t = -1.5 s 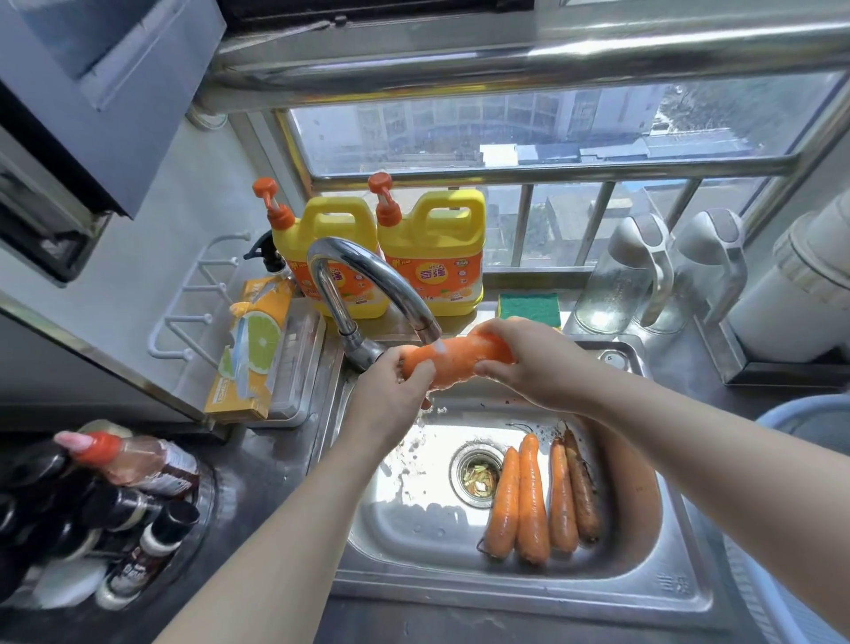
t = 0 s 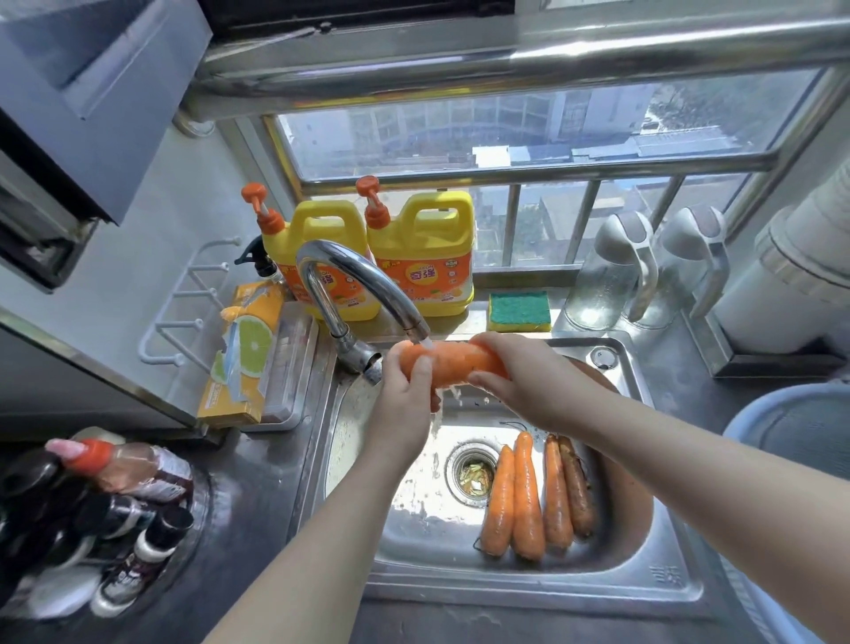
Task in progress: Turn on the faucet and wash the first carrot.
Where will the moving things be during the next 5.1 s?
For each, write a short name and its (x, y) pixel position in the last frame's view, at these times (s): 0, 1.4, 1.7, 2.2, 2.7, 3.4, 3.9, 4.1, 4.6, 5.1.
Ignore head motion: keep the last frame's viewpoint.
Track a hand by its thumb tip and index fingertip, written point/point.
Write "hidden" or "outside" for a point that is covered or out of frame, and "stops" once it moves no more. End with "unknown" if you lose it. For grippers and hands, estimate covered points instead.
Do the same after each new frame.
thick orange carrot: (454, 363) (450, 363) (447, 358) (442, 357) (447, 359) (418, 359) (416, 359) (416, 363) (423, 382) (424, 384)
left hand: (426, 350)/(417, 342) (425, 359)/(407, 343) (434, 352)/(401, 337) (433, 363)/(397, 338) (425, 361)/(409, 343) (394, 351)/(381, 348) (388, 352)/(377, 349) (378, 348)/(374, 350) (429, 411)/(400, 378) (437, 400)/(425, 367)
right hand: (465, 376)/(465, 352) (459, 377)/(464, 363) (454, 371)/(461, 361) (448, 368)/(455, 360) (457, 372)/(464, 362) (423, 358)/(429, 356) (430, 367)/(429, 360) (441, 356)/(430, 354) (431, 355)/(434, 352) (423, 377)/(422, 376)

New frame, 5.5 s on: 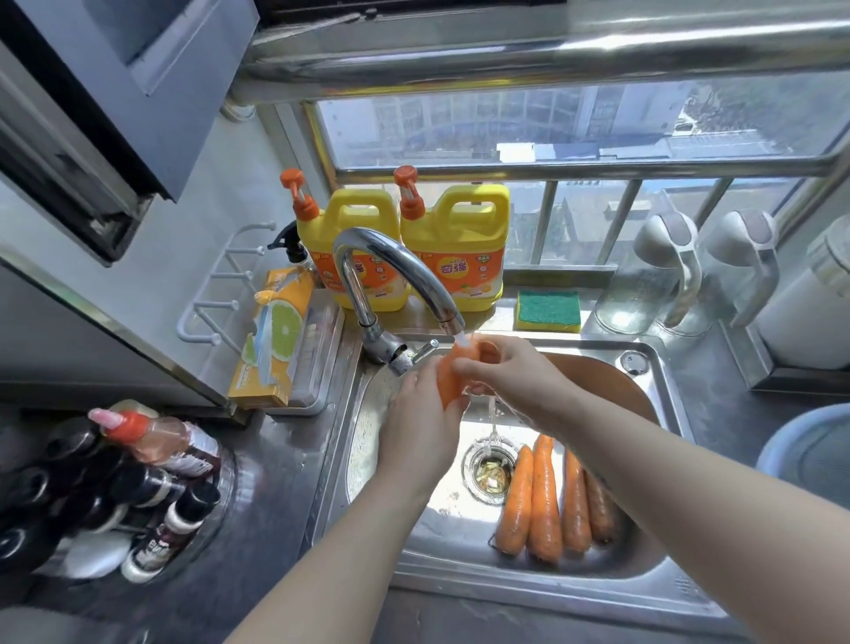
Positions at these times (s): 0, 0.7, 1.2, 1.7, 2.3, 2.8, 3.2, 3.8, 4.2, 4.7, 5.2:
thick orange carrot: (452, 377) (459, 378) (467, 375) (462, 382) (453, 378) (451, 377) (450, 397) (460, 398) (480, 362) (479, 379) (472, 363)
left hand: (462, 393)/(446, 353) (466, 397)/(452, 357) (480, 395)/(458, 350) (495, 396)/(478, 357) (464, 389)/(467, 356) (468, 385)/(470, 350) (461, 385)/(457, 359) (460, 376)/(456, 365) (460, 373)/(443, 340) (462, 364)/(446, 334) (463, 359)/(446, 328)
right hand: (451, 368)/(452, 370) (466, 347)/(465, 374) (476, 334)/(463, 352) (470, 349)/(470, 357) (461, 345)/(457, 357) (452, 356)/(461, 360) (452, 354)/(453, 358) (461, 359)/(468, 369) (493, 360)/(509, 360) (476, 409)/(488, 390) (469, 387)/(485, 365)

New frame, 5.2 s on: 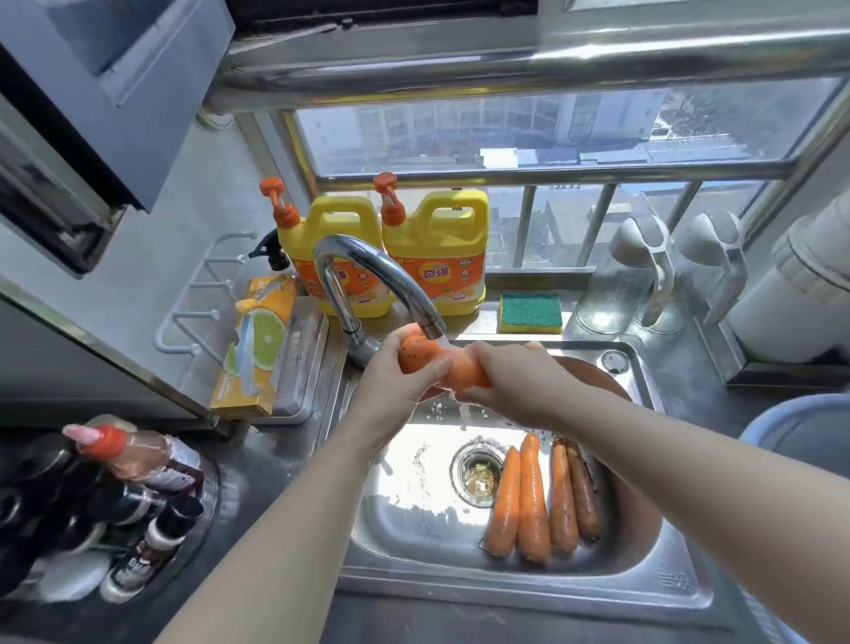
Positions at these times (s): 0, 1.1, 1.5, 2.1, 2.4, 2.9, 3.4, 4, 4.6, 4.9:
left hand: (447, 363)/(429, 332) (455, 371)/(434, 336) (433, 356)/(439, 347) (445, 364)/(446, 352) (444, 364)/(451, 351) (449, 354)/(454, 350) (438, 355)/(450, 354) (465, 368)/(449, 350) (451, 361)/(450, 347) (453, 364)/(453, 348)
right hand: (453, 391)/(468, 368) (466, 392)/(474, 370) (465, 399)/(480, 369) (477, 387)/(481, 365) (483, 382)/(488, 361) (499, 369)/(488, 357) (505, 368)/(489, 360) (463, 385)/(476, 361) (466, 380)/(477, 357) (470, 379)/(479, 357)

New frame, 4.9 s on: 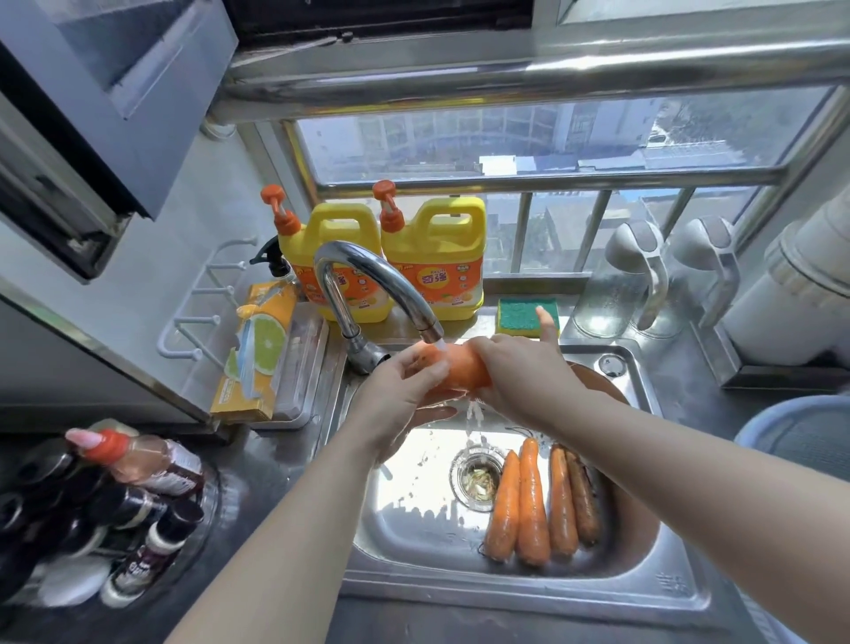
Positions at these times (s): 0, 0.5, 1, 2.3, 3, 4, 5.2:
thick orange carrot: (467, 367) (467, 365) (479, 369) (481, 363) (481, 365) (479, 382) (473, 379)
right hand: (467, 381)/(477, 360) (468, 373)/(474, 357) (471, 390)/(474, 363) (474, 381)/(479, 359) (480, 379)/(484, 357) (461, 411)/(467, 399) (475, 392)/(475, 363)

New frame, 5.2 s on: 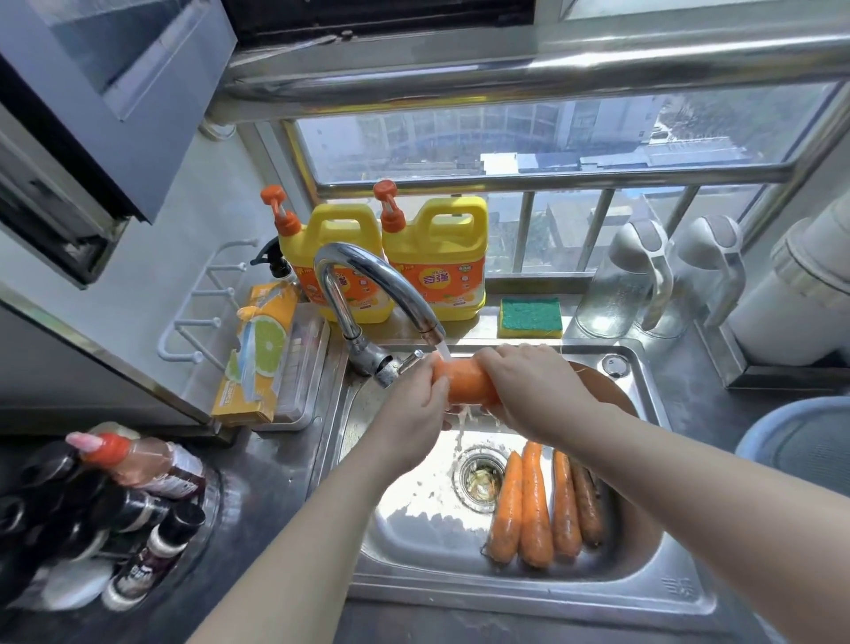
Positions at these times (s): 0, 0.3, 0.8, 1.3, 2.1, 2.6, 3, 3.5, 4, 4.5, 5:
thick orange carrot: (475, 381) (473, 377) (473, 373) (473, 372) (488, 393) (449, 390) (475, 397) (460, 388) (452, 385) (429, 386) (445, 421)
left hand: (445, 373)/(454, 367) (439, 358)/(452, 360) (438, 360)/(450, 350) (455, 376)/(449, 348) (449, 354)/(455, 351) (417, 365)/(416, 351) (447, 373)/(434, 346) (417, 359)/(442, 353) (415, 341)/(432, 346) (386, 395)/(389, 386) (433, 445)/(415, 429)
right hand: (477, 395)/(478, 365) (479, 384)/(479, 359) (483, 379)/(480, 356) (477, 386)/(478, 359) (476, 395)/(468, 396) (439, 346)/(435, 403) (472, 361)/(455, 419) (455, 370)/(467, 393) (439, 412)/(458, 384) (442, 361)/(438, 375) (480, 384)/(474, 405)

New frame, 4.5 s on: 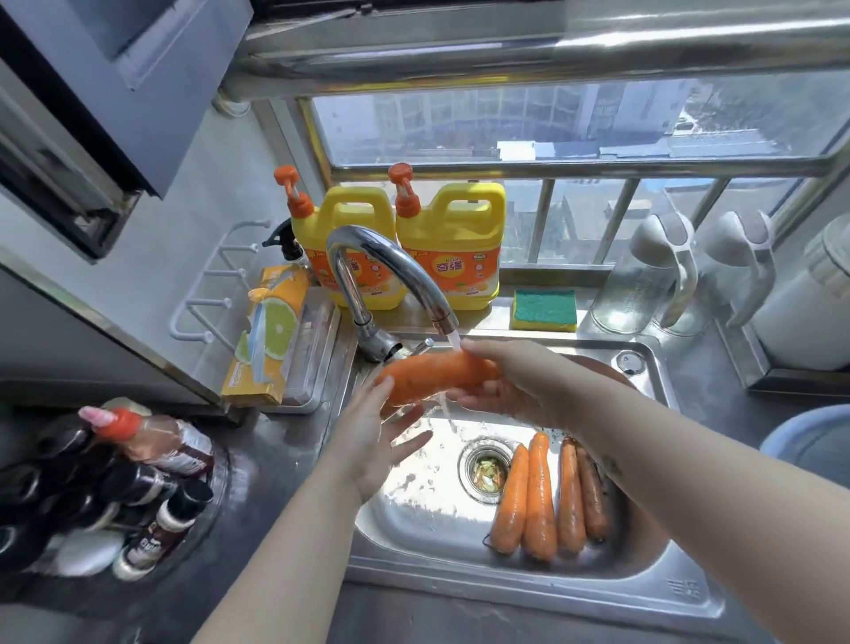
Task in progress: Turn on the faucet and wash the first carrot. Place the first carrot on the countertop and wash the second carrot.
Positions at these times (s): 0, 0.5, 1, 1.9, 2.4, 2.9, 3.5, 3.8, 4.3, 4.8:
thick orange carrot: (440, 374) (456, 411) (294, 463) (297, 456) (298, 465) stops
tapered orange carrot: (510, 501) (510, 501) (510, 501) (514, 483) (517, 489) (488, 487) (474, 385) (472, 388) (469, 372) (468, 374)
left hand: (396, 383)/(399, 373) (441, 434)/(424, 418) (313, 478)/(283, 484) (355, 486)/(346, 454) (388, 489)/(397, 467) (461, 510)/(452, 463) (494, 406)/(478, 383) (493, 395)/(475, 377) (483, 385)/(464, 357) (487, 381)/(476, 362)
right hand: (454, 350)/(449, 364) (491, 375)/(484, 395) (428, 442)/(430, 450) (501, 538)/(496, 541) (494, 542)/(492, 542) (497, 506)/(479, 463) (458, 383)/(459, 361) (456, 353)/(450, 365) (447, 357)/(447, 355) (450, 343)/(455, 349)

